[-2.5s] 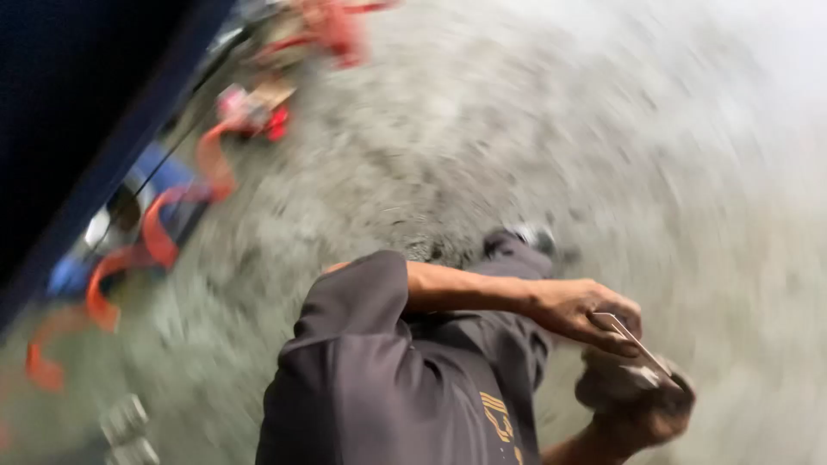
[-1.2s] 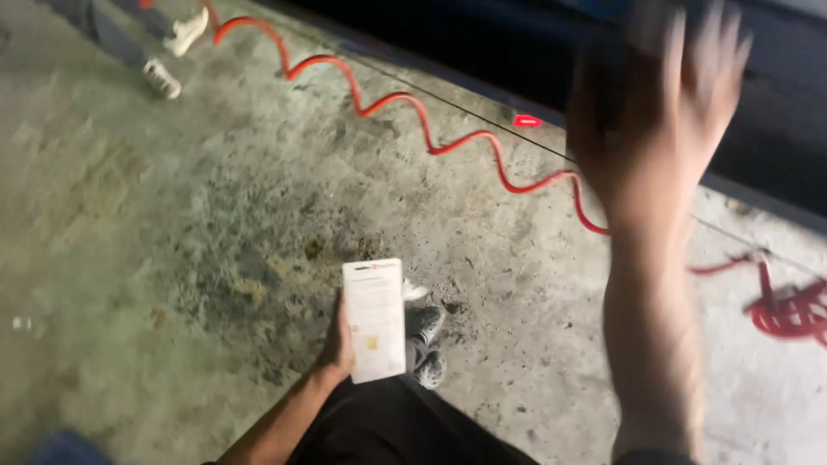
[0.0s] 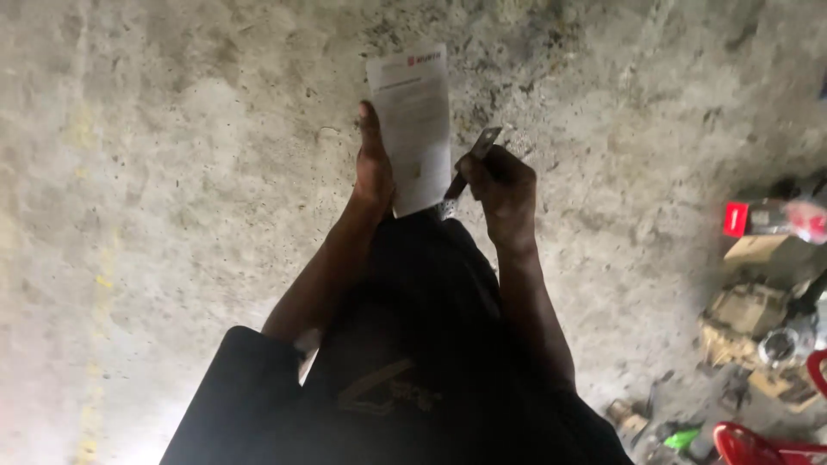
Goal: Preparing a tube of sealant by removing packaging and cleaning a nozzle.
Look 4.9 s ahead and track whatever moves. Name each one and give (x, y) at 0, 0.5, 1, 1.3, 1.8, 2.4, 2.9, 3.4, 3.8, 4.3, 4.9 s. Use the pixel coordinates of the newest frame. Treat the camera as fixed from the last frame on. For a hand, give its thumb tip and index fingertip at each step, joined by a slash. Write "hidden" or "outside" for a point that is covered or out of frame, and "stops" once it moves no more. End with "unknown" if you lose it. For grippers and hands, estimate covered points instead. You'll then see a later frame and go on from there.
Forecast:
white Würth blister package: (413, 129) (366, 162) (333, 126) (318, 96) (243, 100) (217, 82) (244, 80) (237, 61) (219, 42) (216, 60) (241, 63)
flat metal blade: (473, 161) (417, 139) (350, 99) (329, 72) (270, 52) (283, 82) (269, 37) (267, 91) (271, 148) (274, 143) (224, 37)
left hand: (363, 114)/(406, 104) (332, 157)/(322, 132) (269, 108)/(316, 88) (242, 90)/(284, 65) (156, 99)/(223, 54) (110, 87)/(220, 47) (152, 80)/(237, 39) (147, 78)/(233, 33) (119, 72)/(216, 28) (101, 83)/(219, 21) (120, 78)/(211, 30)
right hand: (473, 159)/(469, 161) (419, 126)/(404, 135) (355, 117)/(363, 108) (332, 84)/(338, 74) (279, 65)/(286, 58) (281, 75)/(291, 78) (270, 46)/(287, 53) (276, 102)/(281, 97) (276, 157)/(284, 144) (274, 134)/(275, 155) (257, 53)/(260, 42)

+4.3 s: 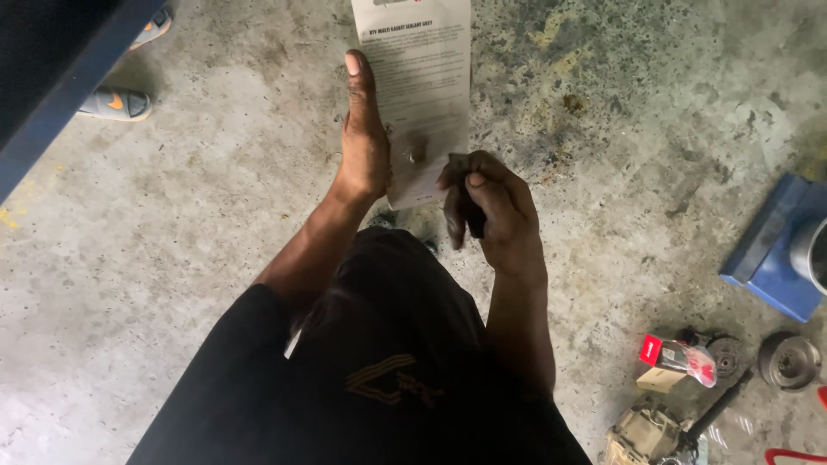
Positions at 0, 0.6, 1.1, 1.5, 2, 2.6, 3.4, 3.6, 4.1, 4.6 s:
white Würth blister package: (420, 93) (425, 101) (428, 98) (434, 105) (445, 99) (441, 88) (450, 90) (450, 94) (439, 93) (435, 94)
flat metal blade: (463, 174) (480, 92) (447, 108) (443, 104) (437, 108) (449, 119) (456, 88) (453, 98) (427, 133) (425, 172)
left hand: (345, 75)/(419, 64) (354, 76)/(393, 63) (370, 88)/(416, 81) (376, 94)/(426, 88) (389, 99)/(436, 102) (378, 77)/(420, 67) (422, 98)/(411, 68) (422, 103)/(414, 77) (384, 84)/(438, 95) (378, 81)/(411, 78)
right hand: (476, 169)/(450, 182) (503, 113)/(504, 106) (446, 131)/(450, 136) (443, 123)/(451, 114) (439, 131)/(442, 128) (450, 143)/(453, 134) (459, 93)/(460, 98) (455, 105)/(456, 107) (430, 146)/(438, 139) (426, 181)/(435, 172)

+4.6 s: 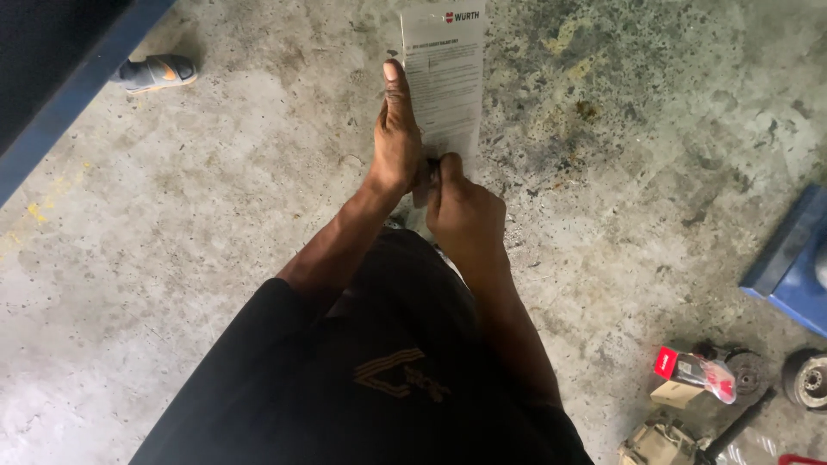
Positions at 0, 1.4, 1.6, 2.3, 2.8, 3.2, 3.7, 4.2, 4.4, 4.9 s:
white Würth blister package: (443, 90) (338, 133) (372, 100) (493, 122) (539, 136) (533, 111) (577, 140) (604, 179) (604, 191) (600, 139)
left hand: (387, 75)/(421, 76) (295, 103)/(321, 111) (320, 71)/(362, 79) (465, 95)/(480, 95) (525, 154)/(531, 122) (506, 152)/(519, 127) (551, 167)/(557, 161) (602, 170)/(584, 162) (593, 170)/(609, 154) (590, 125)/(603, 109)

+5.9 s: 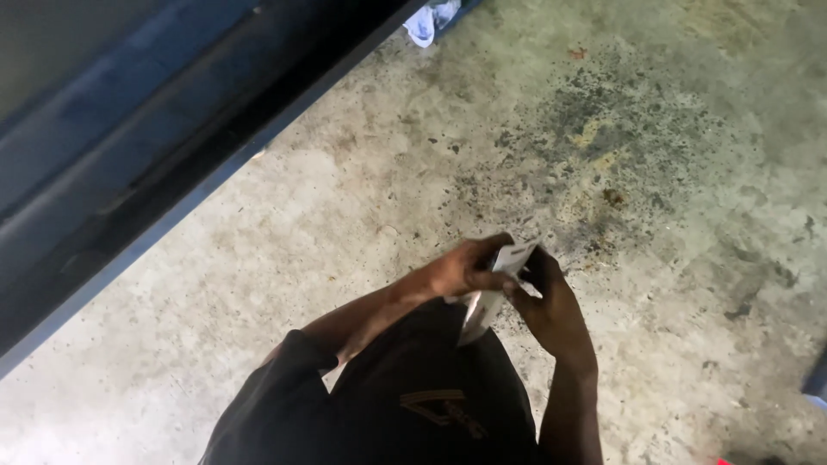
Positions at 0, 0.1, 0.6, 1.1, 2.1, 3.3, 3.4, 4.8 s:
white Würth blister package: (496, 287) (490, 296) (498, 284) (489, 274) (472, 267) (474, 270) (476, 273) (474, 302)
left hand: (512, 281)/(519, 259) (509, 296)/(521, 270) (515, 283)/(513, 262) (499, 272)/(486, 261) (475, 250)/(476, 237) (484, 237)/(477, 231) (479, 239)/(478, 235) (494, 272)/(478, 261)
right hand: (508, 283)/(526, 243) (501, 293)/(519, 249) (502, 294)/(521, 243) (493, 289)/(510, 250) (478, 259)/(501, 222) (484, 244)/(502, 229) (483, 248)/(502, 232) (485, 294)/(494, 275)

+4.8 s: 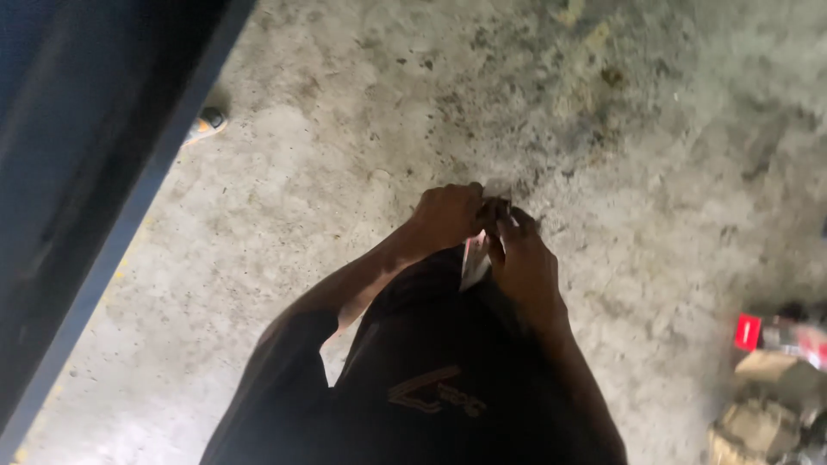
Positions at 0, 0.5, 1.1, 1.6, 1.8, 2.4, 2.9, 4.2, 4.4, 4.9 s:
white Würth blister package: (479, 248) (483, 244) (489, 259) (487, 247) (493, 237) (497, 236) (488, 231) (489, 200) (514, 205) (510, 233)
red and grey sealant tube: hidden hidden hidden hidden hidden hidden hidden (521, 208) (568, 202) (562, 235)
dirty white rag: hidden hidden hidden hidden hidden hidden hidden (449, 204) (453, 195) (463, 233)
left hand: (495, 212)/(476, 201) (504, 210)/(482, 216) (510, 216)/(496, 236) (498, 211)/(477, 221) (506, 213)/(482, 225) (512, 194)/(494, 212) (499, 181)/(488, 207) (475, 155)/(471, 183) (491, 155)/(487, 166) (513, 187)/(498, 201)
right hand: (489, 238)/(496, 216) (488, 242)/(499, 212) (499, 244)/(516, 223) (489, 229)/(505, 212) (504, 231)/(511, 212) (515, 222)/(523, 209) (501, 208)/(505, 197) (537, 193)/(549, 184) (625, 190)/(622, 180) (568, 207)/(570, 192)

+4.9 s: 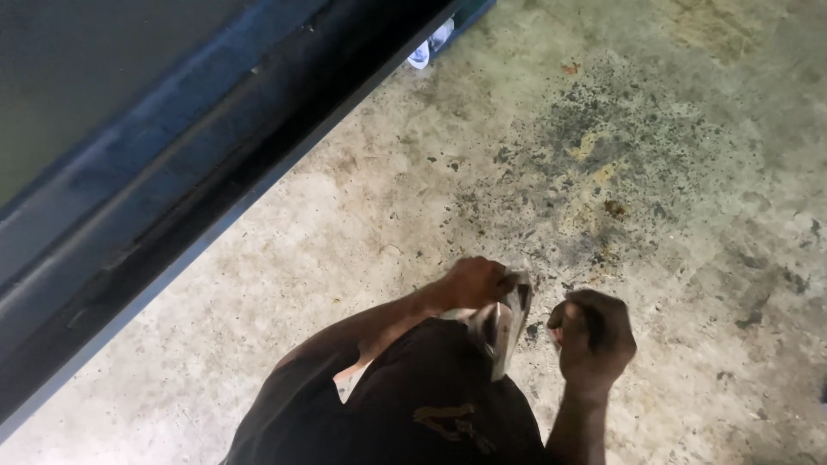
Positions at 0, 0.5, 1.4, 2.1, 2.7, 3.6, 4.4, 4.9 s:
white Würth blister package: (509, 325) (498, 323) (487, 305) (495, 301) (495, 310) (502, 317) hidden hidden
red and grey sealant tube: (558, 333) hidden hidden hidden hidden hidden (566, 365) (559, 360)
dirty white rag: (465, 318) (462, 315) (449, 312) (453, 303) (452, 310) hidden hidden hidden
left hand: (517, 283)/(502, 294) (504, 284)/(488, 284) (506, 262)/(489, 290) (460, 272)/(456, 293) (473, 275)/(467, 293) (525, 290)/(512, 267) unknown
right hand: (566, 308)/(569, 296) (507, 316)/(512, 302) (499, 305)/(510, 290) (510, 305)/(520, 286) (506, 313)/(516, 300) (507, 319)/(516, 310) (582, 325)/(585, 336) (558, 310)/(571, 307)

